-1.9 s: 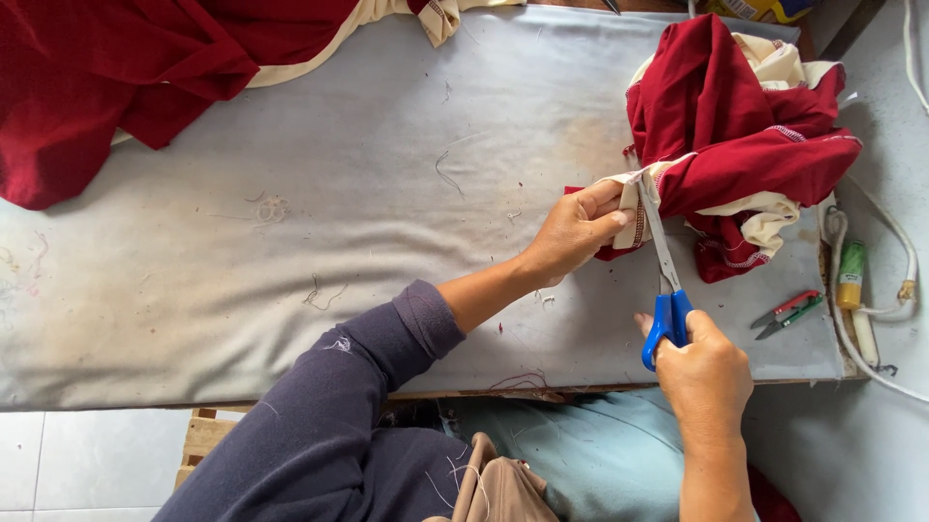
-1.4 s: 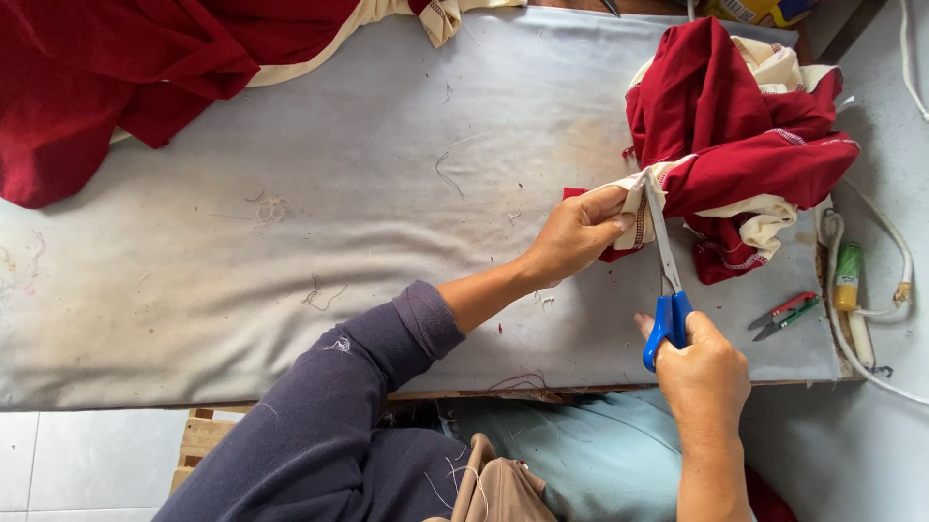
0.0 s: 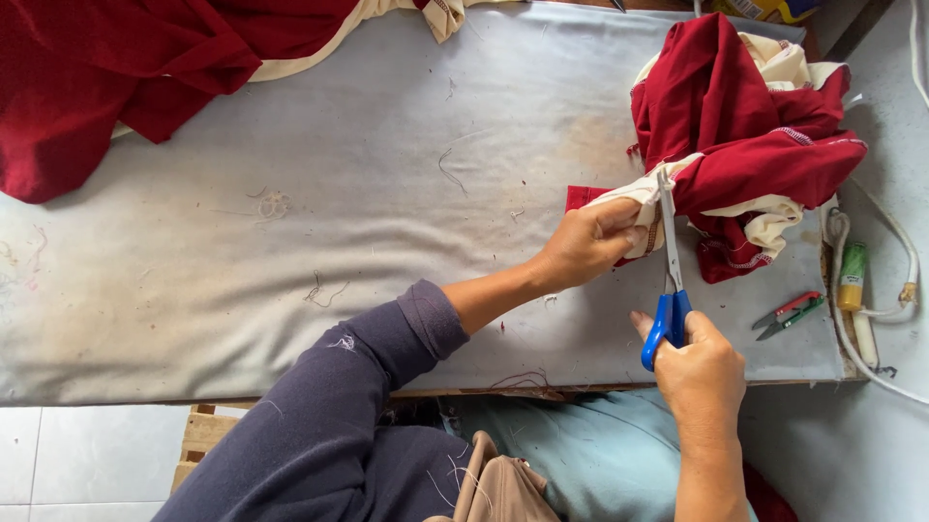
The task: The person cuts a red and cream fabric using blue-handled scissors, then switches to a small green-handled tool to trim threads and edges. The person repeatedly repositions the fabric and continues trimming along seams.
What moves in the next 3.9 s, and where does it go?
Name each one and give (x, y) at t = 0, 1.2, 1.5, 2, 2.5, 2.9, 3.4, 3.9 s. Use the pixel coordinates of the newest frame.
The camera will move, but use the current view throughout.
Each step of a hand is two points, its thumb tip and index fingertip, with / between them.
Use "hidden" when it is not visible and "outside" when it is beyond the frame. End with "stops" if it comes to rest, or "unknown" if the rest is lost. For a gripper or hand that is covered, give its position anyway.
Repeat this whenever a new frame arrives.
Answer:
red and cream shirt: (737, 130) (738, 135) (732, 123) (711, 121) (722, 128) (728, 122) (586, 183) (574, 183)
blue-handled scissors: (671, 287) (785, 309) (788, 310) (792, 312) (796, 315) (796, 315) (796, 315) (685, 345)
left hand: (634, 234)/(609, 235) (621, 195)/(634, 184) (640, 317)/(664, 319) (626, 332)/(627, 319) (626, 330)/(640, 315) (669, 274)/(680, 277) (611, 130)/(596, 101) (608, 236)/(618, 132)
right hand: (634, 319)/(676, 360) (789, 331)/(802, 325) (751, 214)/(733, 197) (598, 218)/(579, 217) (633, 156)/(631, 155) (757, 187)/(814, 179) (651, 221)/(672, 245) (678, 356)/(701, 338)

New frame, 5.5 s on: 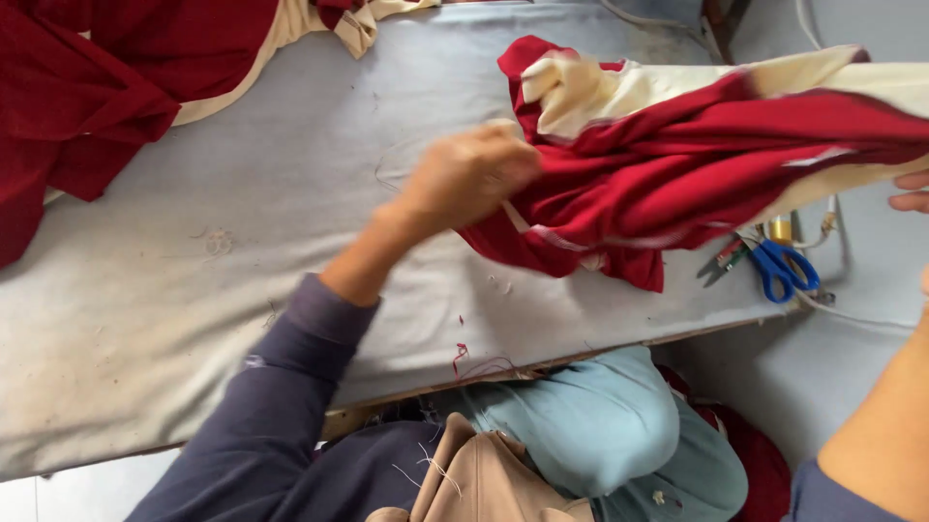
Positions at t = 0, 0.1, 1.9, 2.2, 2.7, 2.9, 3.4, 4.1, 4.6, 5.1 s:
red and cream shirt: (682, 152) (681, 173) (600, 92) (574, 161) (574, 166) (567, 152) (556, 131) (554, 141) (553, 129) (570, 125)
blue-handled scissors: (772, 261) (772, 261) (772, 261) (772, 261) (772, 261) (772, 261) (731, 205) (761, 234) (762, 243) (762, 243)
green and red thread snips: (723, 261) (723, 261) (723, 261) (722, 270) (706, 255) (702, 236) (705, 232) (705, 232) (722, 197) (614, 201)
left hand: (524, 168)/(542, 147) (436, 100)/(446, 100) outside (482, 221)/(503, 210) (569, 251)/(561, 231) (597, 262)/(580, 217) (557, 215)/(569, 204) (557, 215)/(571, 204) (568, 201)/(574, 186) (564, 189)/(590, 174)

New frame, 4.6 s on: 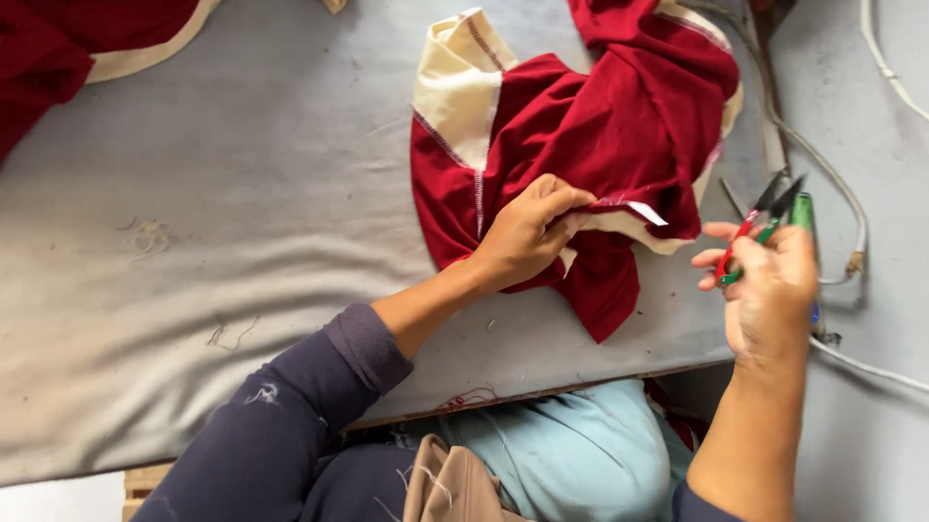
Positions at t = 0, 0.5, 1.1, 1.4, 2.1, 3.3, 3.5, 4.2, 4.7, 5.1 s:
red and cream shirt: (573, 130) (596, 131) (601, 128) (577, 130) stops
green and red thread snips: (755, 229) (636, 228) (692, 237) (629, 228) (637, 234) (645, 250) (650, 257) (694, 252) (665, 247) (673, 248)
left hand: (581, 219)/(591, 201) (580, 206)/(614, 195) (630, 224)/(637, 206) (625, 219)/(633, 204) (615, 210)/(633, 198) (608, 227)/(625, 220) (610, 234)/(626, 227) (601, 171)/(612, 160) (647, 198)/(667, 186) (623, 195)/(615, 197)
right hand: (736, 240)/(742, 231) (600, 213)/(618, 195) (645, 231)/(642, 231) (639, 234)/(603, 248) (630, 244)/(628, 251) (632, 243)/(633, 252) (614, 235)/(637, 227) (660, 229)/(647, 233) (633, 230)/(647, 230) (650, 226)/(655, 230)

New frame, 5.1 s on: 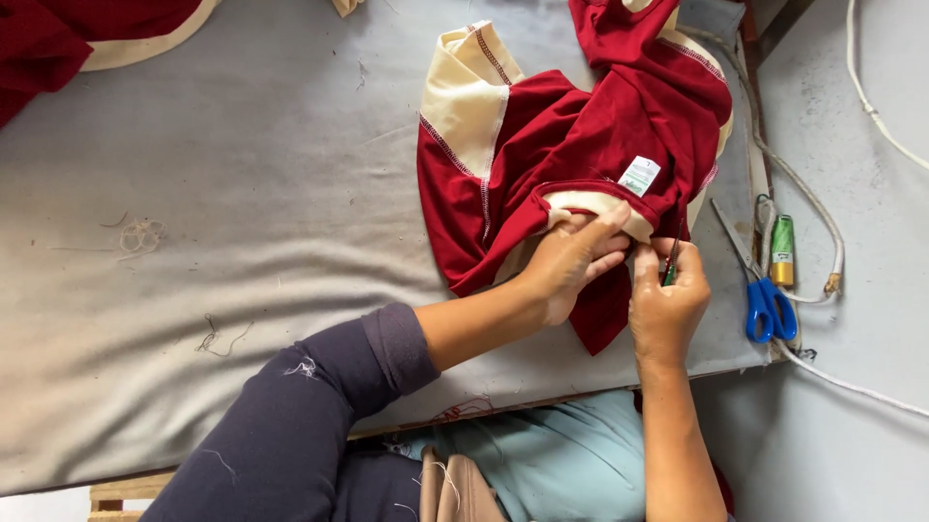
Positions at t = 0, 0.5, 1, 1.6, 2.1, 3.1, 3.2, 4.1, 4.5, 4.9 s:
green and red thread snips: (671, 264) (659, 249) (655, 251) (696, 280) (691, 276) (682, 270) (685, 277) (696, 287) (717, 289) (693, 279)
left hand: (628, 211)/(616, 212) (633, 225)/(626, 226) (637, 225)/(632, 229) (666, 240)/(665, 234) (631, 200)/(632, 204) (654, 232)/(658, 234) (651, 235)/(655, 242) (641, 204)/(631, 233) (643, 241)/(636, 244) (634, 241)/(632, 238)
right hand: (650, 241)/(654, 245) (644, 243)/(654, 253) (647, 252)/(651, 259) (674, 245)/(701, 240) (643, 262)/(643, 249) (659, 251)/(676, 252) (658, 251)/(686, 246) (659, 263)/(648, 269) (679, 265)/(667, 268) (640, 282)/(624, 267)

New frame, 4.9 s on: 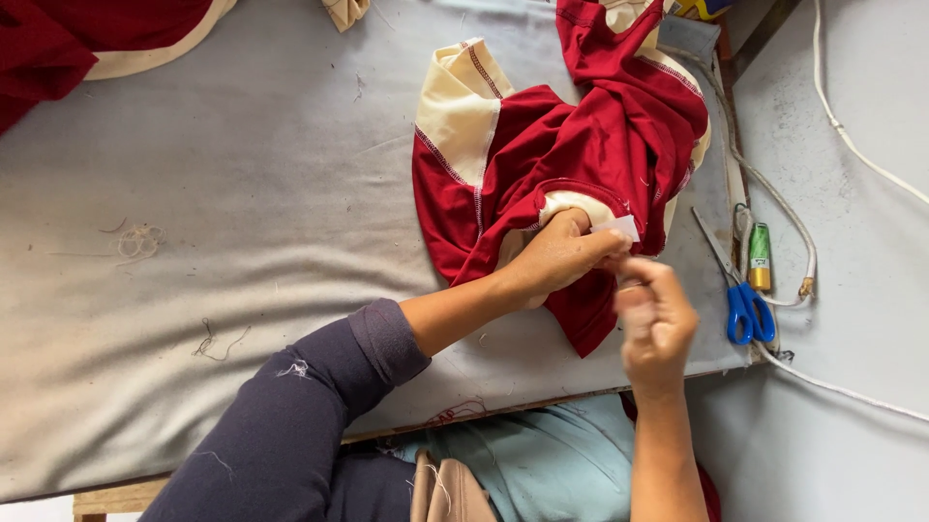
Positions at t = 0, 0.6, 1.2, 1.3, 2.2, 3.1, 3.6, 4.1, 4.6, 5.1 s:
red and cream shirt: (563, 152) (563, 151) (562, 153) (562, 153) (570, 157) (578, 150) (589, 167) (576, 164) (561, 162) (573, 176)
green and red thread snips: (678, 282) (648, 269) (642, 267) (641, 266) (692, 273) (661, 271) (771, 320) (677, 264) (617, 268) (655, 271)
left hand: (622, 247)/(620, 244) (622, 247)/(621, 247) (625, 248)/(622, 248) (617, 255)/(615, 254) (623, 232)/(617, 273) (536, 110)/(520, 119) (544, 104)/(541, 122) (540, 118)/(536, 137) (541, 120)/(531, 139) (574, 216)/(582, 221)
right hand: (628, 283)/(613, 270) (633, 266)/(643, 264) (630, 266)/(634, 266) (630, 266)/(632, 266) (669, 253)/(673, 257) (623, 250)/(667, 221) (799, 262)/(779, 256) (641, 244)/(637, 239) (586, 277)/(577, 273) (626, 257)/(612, 268)

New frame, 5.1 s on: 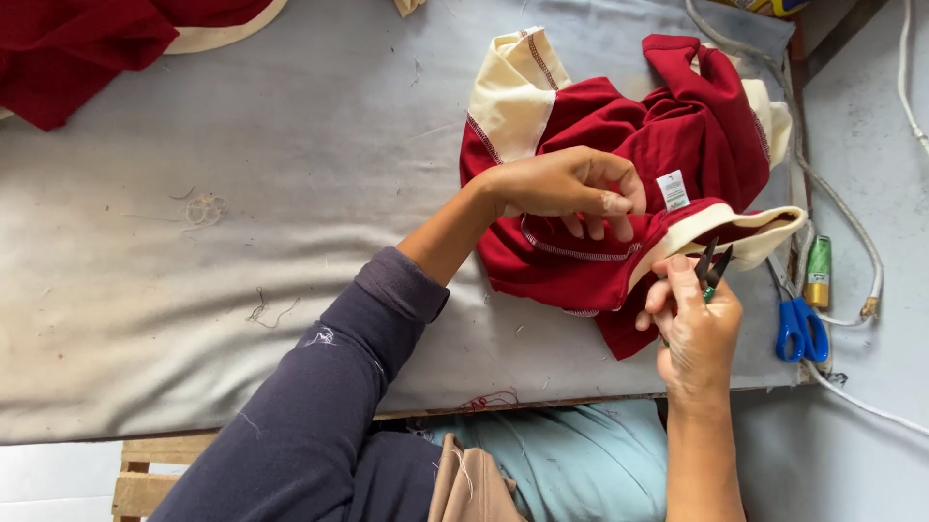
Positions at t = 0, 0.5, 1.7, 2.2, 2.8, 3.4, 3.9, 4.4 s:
red and cream shirt: (631, 167) (624, 165) (631, 172) (823, 149) (854, 117) stops
red shorts with cream panels: (624, 334) (624, 334) (624, 334) (624, 334) (674, 238) (664, 180) (748, 270) (707, 215)
green and red thread snips: (710, 271) (702, 266) hidden (773, 299) stops
left hand: (631, 207)/(638, 213) (647, 250)/(635, 234) (599, 299)/(682, 198) outside (616, 151)/(638, 142) (690, 255)/(691, 244) outside (402, 31)/(413, 31)
right hand: (679, 254)/(662, 265) (679, 252)/(662, 256) (740, 282)/(754, 270) unknown

